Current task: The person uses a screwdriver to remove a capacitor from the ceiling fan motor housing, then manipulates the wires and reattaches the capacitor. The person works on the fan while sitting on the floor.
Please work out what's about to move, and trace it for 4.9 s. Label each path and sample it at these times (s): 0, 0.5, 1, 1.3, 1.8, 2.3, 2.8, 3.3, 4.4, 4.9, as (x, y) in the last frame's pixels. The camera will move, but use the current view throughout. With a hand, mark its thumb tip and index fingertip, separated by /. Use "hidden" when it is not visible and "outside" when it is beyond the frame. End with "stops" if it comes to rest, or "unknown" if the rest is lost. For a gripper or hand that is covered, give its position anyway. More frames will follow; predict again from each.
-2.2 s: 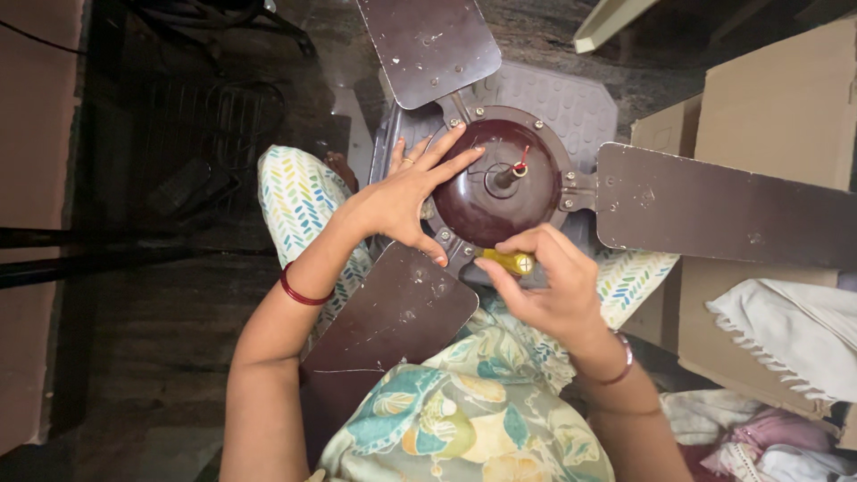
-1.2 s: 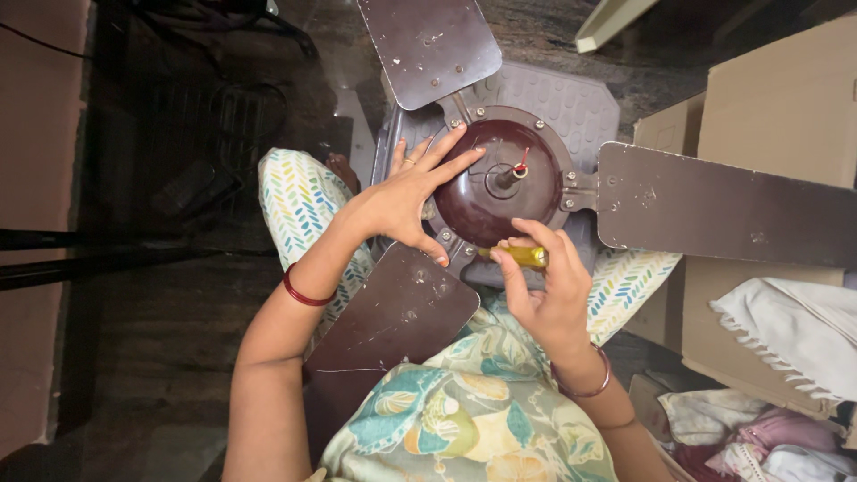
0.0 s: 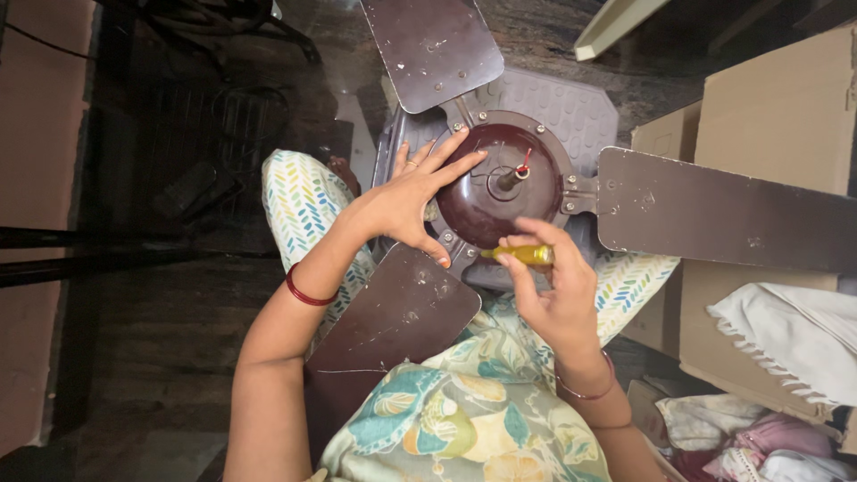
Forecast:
yellow-handled screwdriver: (518, 254) (511, 260) (495, 264) (496, 264) (495, 262) (493, 265) (509, 260) (492, 261) (515, 252) (503, 254)
right hand: (508, 255)/(529, 223) (491, 255)/(541, 245) (479, 260)/(508, 251) (480, 263)/(509, 250) (479, 269)/(503, 249) (487, 274)/(499, 254) (488, 265)/(530, 244) (484, 268)/(500, 256) (491, 250)/(535, 238) (488, 258)/(511, 238)

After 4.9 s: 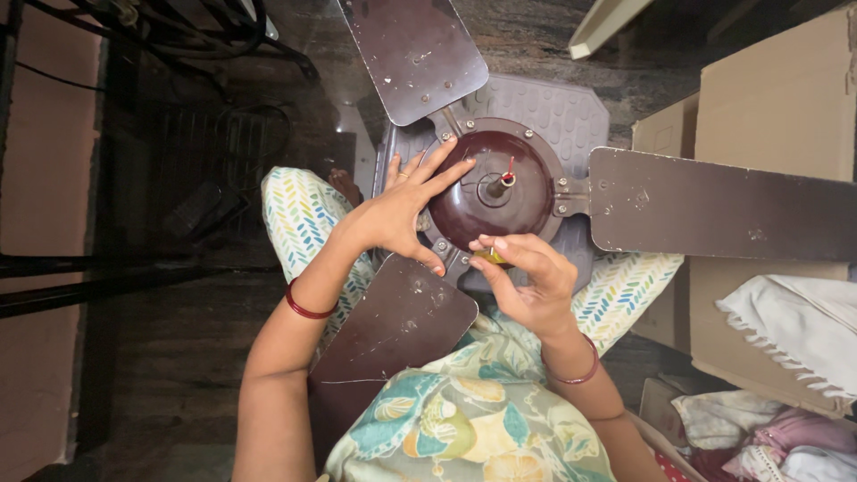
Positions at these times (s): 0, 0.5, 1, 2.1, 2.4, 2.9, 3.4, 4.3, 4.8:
right hand: (478, 260)/(497, 240) (481, 261)/(513, 236) (475, 262)/(497, 249) (476, 251)/(525, 235) (481, 253)/(515, 237) (478, 270)/(509, 247) (487, 263)/(506, 250) (481, 255)/(513, 237) (483, 266)/(494, 248)

